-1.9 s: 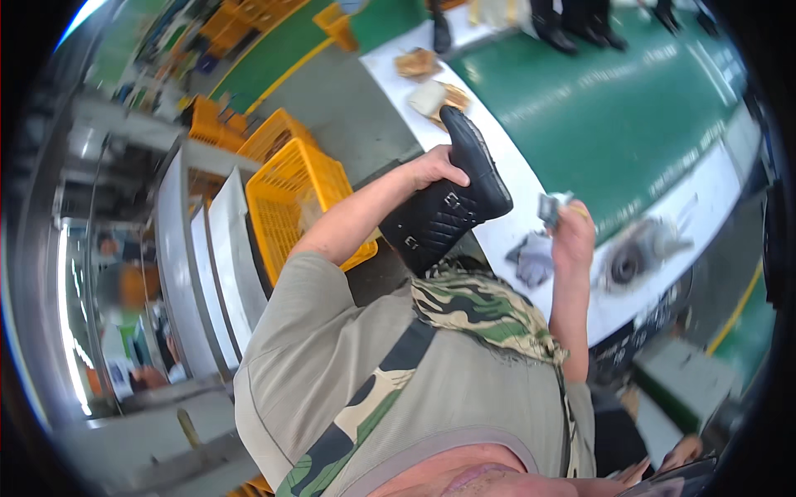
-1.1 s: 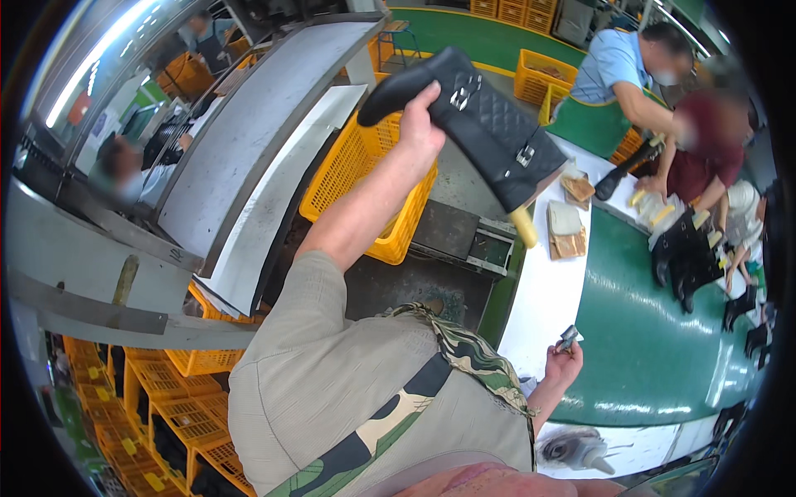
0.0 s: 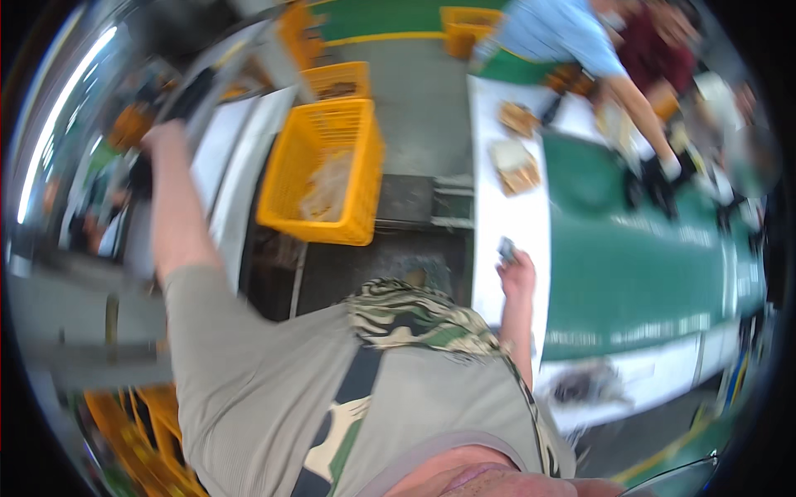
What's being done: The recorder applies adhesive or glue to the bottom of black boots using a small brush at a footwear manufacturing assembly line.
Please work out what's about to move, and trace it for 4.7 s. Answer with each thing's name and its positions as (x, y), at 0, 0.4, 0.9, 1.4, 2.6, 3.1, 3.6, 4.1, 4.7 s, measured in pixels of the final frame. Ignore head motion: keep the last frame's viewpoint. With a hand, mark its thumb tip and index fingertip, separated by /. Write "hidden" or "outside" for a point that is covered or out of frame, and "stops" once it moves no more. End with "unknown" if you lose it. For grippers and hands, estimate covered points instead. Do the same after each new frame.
small yellow-handled glue brush: (507, 252) (507, 268) (523, 307) (521, 339) stops
left hand: (173, 140)/(172, 136) (193, 37)/(191, 33) (493, 215)/(492, 212) (496, 264)/(489, 265) stops
right hand: (517, 251)/(516, 250) (517, 267)/(517, 272) (532, 311)/(530, 316) (528, 347)/(525, 350) stops

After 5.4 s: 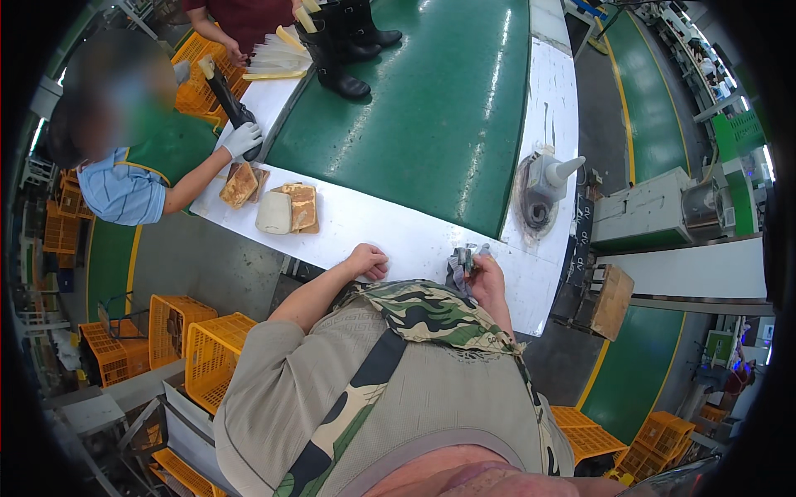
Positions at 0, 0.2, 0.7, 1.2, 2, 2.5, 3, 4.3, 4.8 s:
tall black leather boot: (233, 108) (233, 108) (233, 108) (233, 108) (233, 108) (233, 108) (233, 108) (429, 141) (432, 142)
left hand: (387, 258)/(386, 263) (387, 258)/(387, 262) (388, 258)/(388, 262) (388, 258)/(388, 263) (388, 258)/(387, 262) (388, 258)/(387, 262) (388, 258)/(387, 263) (424, 157)/(423, 155) (429, 156)/(428, 156)

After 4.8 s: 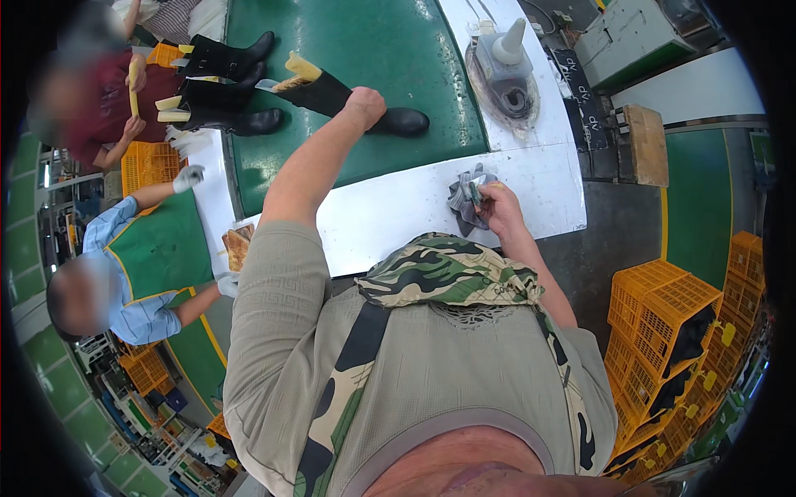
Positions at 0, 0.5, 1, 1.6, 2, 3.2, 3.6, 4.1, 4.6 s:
small yellow-handled glue brush: (476, 195) (490, 203) (496, 207) (521, 124) (450, 104) (407, 147) (408, 141) (467, 185) (497, 222)
tall black leather boot: (353, 107) (346, 108) (341, 109) (347, 125) (361, 196) (432, 261) (453, 288) (452, 267) (457, 260)
left hand: (369, 112)/(369, 112) (379, 122)/(380, 118) (383, 117)/(383, 111) (364, 135)/(347, 102) (368, 184)/(351, 154) (419, 254)/(406, 214) (440, 295)/(442, 247) (445, 289)/(447, 236) (454, 273)/(450, 222)
right hand: (481, 186)/(485, 188) (495, 193)/(499, 195) (503, 198)/(507, 201) (522, 124)/(528, 126) (448, 103)/(462, 95) (405, 147)/(418, 129) (408, 146)/(421, 129) (469, 189)/(481, 177) (499, 226)/(507, 215)

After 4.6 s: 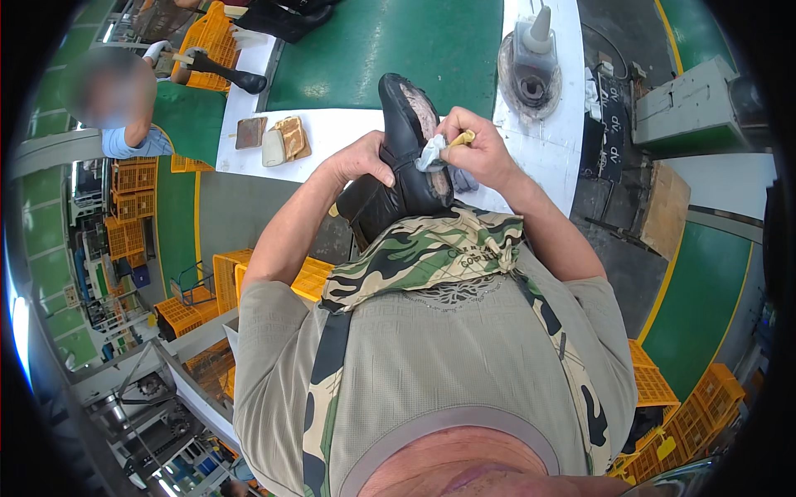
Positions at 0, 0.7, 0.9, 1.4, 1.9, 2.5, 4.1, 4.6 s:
small yellow-handled glue brush: (444, 148) (469, 194) (477, 195) (463, 176) (418, 187) (347, 176) (337, 213) (347, 225)
tall black leather boot: (398, 174) (426, 186) (432, 188) (418, 199) (379, 205) (343, 245) (283, 420) (291, 432)
left hand: (392, 187)/(415, 152) (419, 186)/(441, 174) (423, 191)/(444, 176) (411, 201)/(429, 182) (368, 203)/(388, 190) (328, 230)/(331, 217) (318, 463)/(320, 460) (321, 459)/(323, 456)
right hand: (445, 154)/(456, 145) (474, 197)/(484, 188) (481, 197)/(490, 191) (464, 177)/(472, 173) (417, 187)/(423, 180) (343, 173)/(345, 164) (332, 208)/(332, 204) (340, 223)/(339, 218)

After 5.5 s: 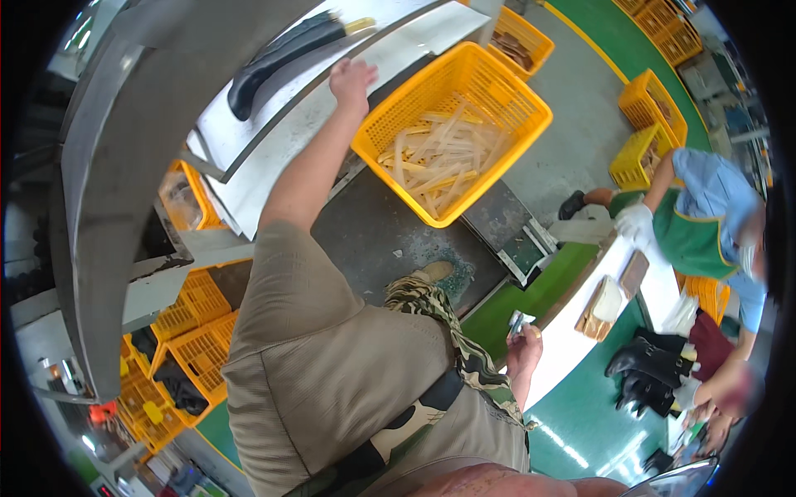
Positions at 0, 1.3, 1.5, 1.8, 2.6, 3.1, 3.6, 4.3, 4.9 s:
small yellow-handled glue brush: (520, 324) (415, 460) (416, 455) (423, 447) (518, 493) (512, 493) (522, 490) (516, 438) (480, 403)
black quilted boot with buckles: hidden (549, 419) (549, 409) (557, 406) (541, 442) (521, 447) (496, 438) (460, 422) (460, 384)
left hand: (359, 64)/(351, 62) (519, 413)/(521, 416) (525, 406)/(529, 406) (536, 402)/(538, 400) (536, 457)/(550, 460) (518, 456)/(531, 461) (482, 428)/(501, 429) (451, 405)/(470, 393) (449, 365)/(467, 354)
right hand: (527, 325)/(529, 328) (412, 465)/(409, 465) (411, 461)/(409, 460) (419, 454)/(416, 452) (520, 494)/(516, 496) (515, 495)/(513, 495) (522, 489)/(522, 492) (513, 438)/(517, 445) (476, 405)/(482, 411)

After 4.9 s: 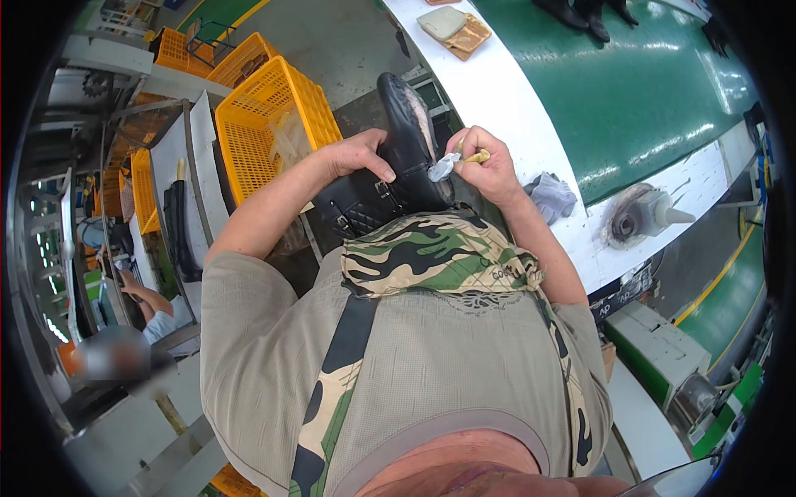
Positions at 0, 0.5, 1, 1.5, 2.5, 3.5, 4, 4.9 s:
small yellow-handled glue brush: (455, 162) (460, 152) (447, 137) (446, 90) (466, 124) (504, 143) (546, 192) (553, 217)
black quilted boot with buckles: (392, 174) (378, 157) (358, 128) (305, 115) (159, 165) (187, 127) stops
left hand: (392, 181)/(411, 160) (369, 170)/(389, 143) (367, 147)/(366, 121) (312, 108)/(300, 93) (153, 149)/(165, 152) (283, 34)/(276, 30) (478, 177)/(479, 163) (466, 159)/(467, 139)
right hand: (460, 168)/(472, 162) (460, 158)/(471, 156) (444, 134)/(455, 134) (447, 85)/(452, 84) (470, 116)/(475, 118) (514, 139)/(513, 142) (557, 197)/(552, 199) (562, 223)/(557, 223)

